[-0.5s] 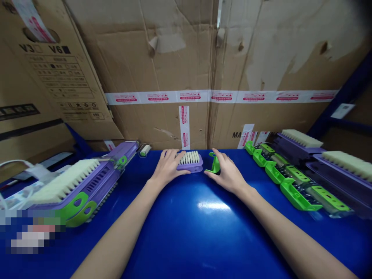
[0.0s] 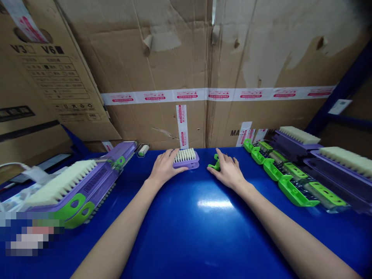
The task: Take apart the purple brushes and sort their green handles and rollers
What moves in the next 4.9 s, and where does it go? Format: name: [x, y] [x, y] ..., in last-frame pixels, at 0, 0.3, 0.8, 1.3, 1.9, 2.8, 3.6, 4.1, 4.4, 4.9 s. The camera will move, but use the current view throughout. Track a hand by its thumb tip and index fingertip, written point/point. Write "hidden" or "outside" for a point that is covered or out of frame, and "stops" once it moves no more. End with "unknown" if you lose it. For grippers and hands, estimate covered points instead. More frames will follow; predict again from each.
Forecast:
purple brush with white bristles: [186, 159] [186, 159] [185, 159] [189, 162] [174, 156] [186, 152] stops
green U-shaped handle: [214, 164] [214, 165] [214, 165] [214, 165] [214, 165] [214, 165] [214, 165] [214, 165] [207, 170] [210, 167]
flat green slotted plate: hidden hidden hidden hidden [193, 153] [185, 158] [180, 164] [184, 169] [187, 169] [182, 170]
metal coil spring: hidden hidden hidden hidden [205, 155] [202, 158] [193, 163] [196, 162] [196, 167] [185, 160]
left hand: [187, 168]/[180, 149] [186, 167]/[179, 150] [186, 167]/[180, 150] [191, 174]/[186, 153] [177, 163]/[170, 148] [188, 163]/[188, 155] [184, 152]/[187, 155] [188, 169]/[189, 156] [191, 171]/[195, 163] [180, 158]/[180, 157]
right hand: [209, 167]/[216, 150] [216, 158]/[220, 148] [227, 156]/[226, 150] [209, 167]/[208, 152] [217, 156]/[218, 148] [213, 156]/[216, 150] [201, 168]/[201, 160] [205, 167]/[201, 160] [202, 172]/[197, 165] [208, 168]/[206, 158]

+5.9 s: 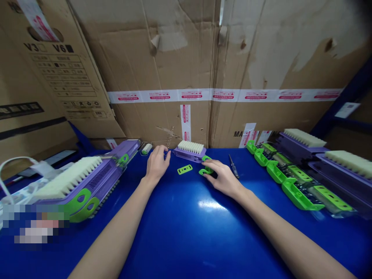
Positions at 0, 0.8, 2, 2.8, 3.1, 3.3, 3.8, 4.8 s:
flat green slotted plate: [185, 169] [185, 169] [185, 169] [168, 148] [147, 140] [147, 142] [149, 144] [146, 147]
metal coil spring: [169, 144] [167, 151] hidden [169, 157] stops
left hand: [169, 151]/[168, 152] [166, 158]/[164, 156] [169, 155]/[166, 153] [168, 153]/[169, 148] [149, 144]/[147, 143] [146, 146]/[144, 147] [150, 145]/[147, 147] [154, 154]/[152, 154]

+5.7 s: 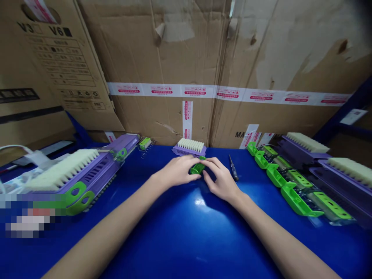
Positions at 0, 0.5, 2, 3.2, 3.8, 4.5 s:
purple brush with white bristles: [189, 148] [189, 148] [189, 148] [185, 162] [193, 166] [191, 165]
green U-shaped handle: [198, 167] [168, 159] hidden [157, 142] stops
left hand: [199, 173]/[201, 164] [165, 168]/[165, 166] [168, 146]/[166, 137] [180, 162]/[190, 152] [192, 168]/[197, 157] [187, 172]/[186, 148]
right hand: [205, 172]/[198, 162] [208, 169]/[201, 161] [210, 166]/[204, 158] [213, 162]/[211, 149] [198, 179]/[204, 152] [200, 175]/[207, 151]

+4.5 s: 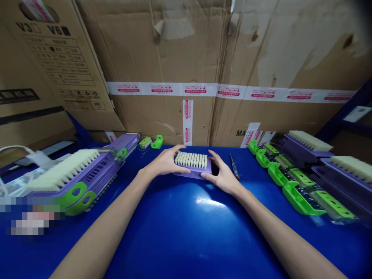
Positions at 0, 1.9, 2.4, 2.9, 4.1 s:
purple brush with white bristles: [192, 164] [192, 164] [194, 161] [218, 147] [195, 165]
purple brush with green handle: [124, 146] [124, 145] [126, 126] [182, 152] [185, 144]
left hand: [188, 172]/[187, 147] [137, 140]/[116, 132] [148, 122]/[119, 111] [188, 156]/[178, 140] [207, 176]/[203, 156]
right hand: [201, 174]/[208, 150] [202, 173]/[210, 150] [204, 169]/[213, 148] [229, 151]/[248, 139] [212, 162]/[218, 146]

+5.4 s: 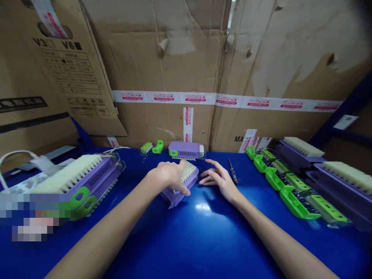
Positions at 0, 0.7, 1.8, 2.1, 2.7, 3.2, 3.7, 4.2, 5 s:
purple brush with white bristles: [181, 181] hidden [131, 150] stops
purple brush with green handle: [185, 150] [185, 150] [185, 150] [185, 150] [185, 150] [185, 150] [185, 150] [185, 150] [196, 165]
clear plastic cover: [202, 151] [202, 151] [202, 151] [202, 151] [202, 151] [202, 151] [202, 151] [202, 151] [214, 168]
right hand: [207, 170]/[205, 161] [205, 170]/[204, 162] [205, 171]/[202, 162] [204, 171]/[203, 162] [204, 171]/[202, 163] [204, 171]/[202, 163] [204, 171]/[202, 163] [204, 171]/[202, 163] [213, 161]/[215, 156]

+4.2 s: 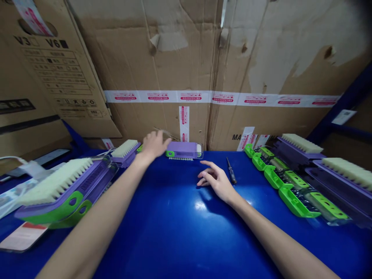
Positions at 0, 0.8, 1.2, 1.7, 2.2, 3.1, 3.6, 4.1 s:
purple brush with green handle: [183, 150] [193, 166] [194, 168] [190, 168] [181, 163] [181, 162] stops
clear plastic cover: [199, 151] [211, 168] [214, 169] [214, 170] [208, 168] stops
small dark screwdriver: [231, 171] [231, 171] [231, 171] hidden hidden hidden [222, 155] [218, 161]
left hand: [170, 138]/[161, 133] [198, 177]/[193, 161] [200, 181]/[196, 165] [194, 178]/[190, 155] [191, 176]/[182, 151] [190, 167]/[186, 155] [200, 159]/[199, 154] [200, 160]/[199, 156]
right hand: [201, 172]/[199, 163] [210, 161]/[212, 156] [209, 160]/[212, 159] [211, 160]/[212, 158] [212, 161]/[222, 153] [228, 162]/[230, 154] [224, 158]/[220, 154] [222, 160]/[214, 160]

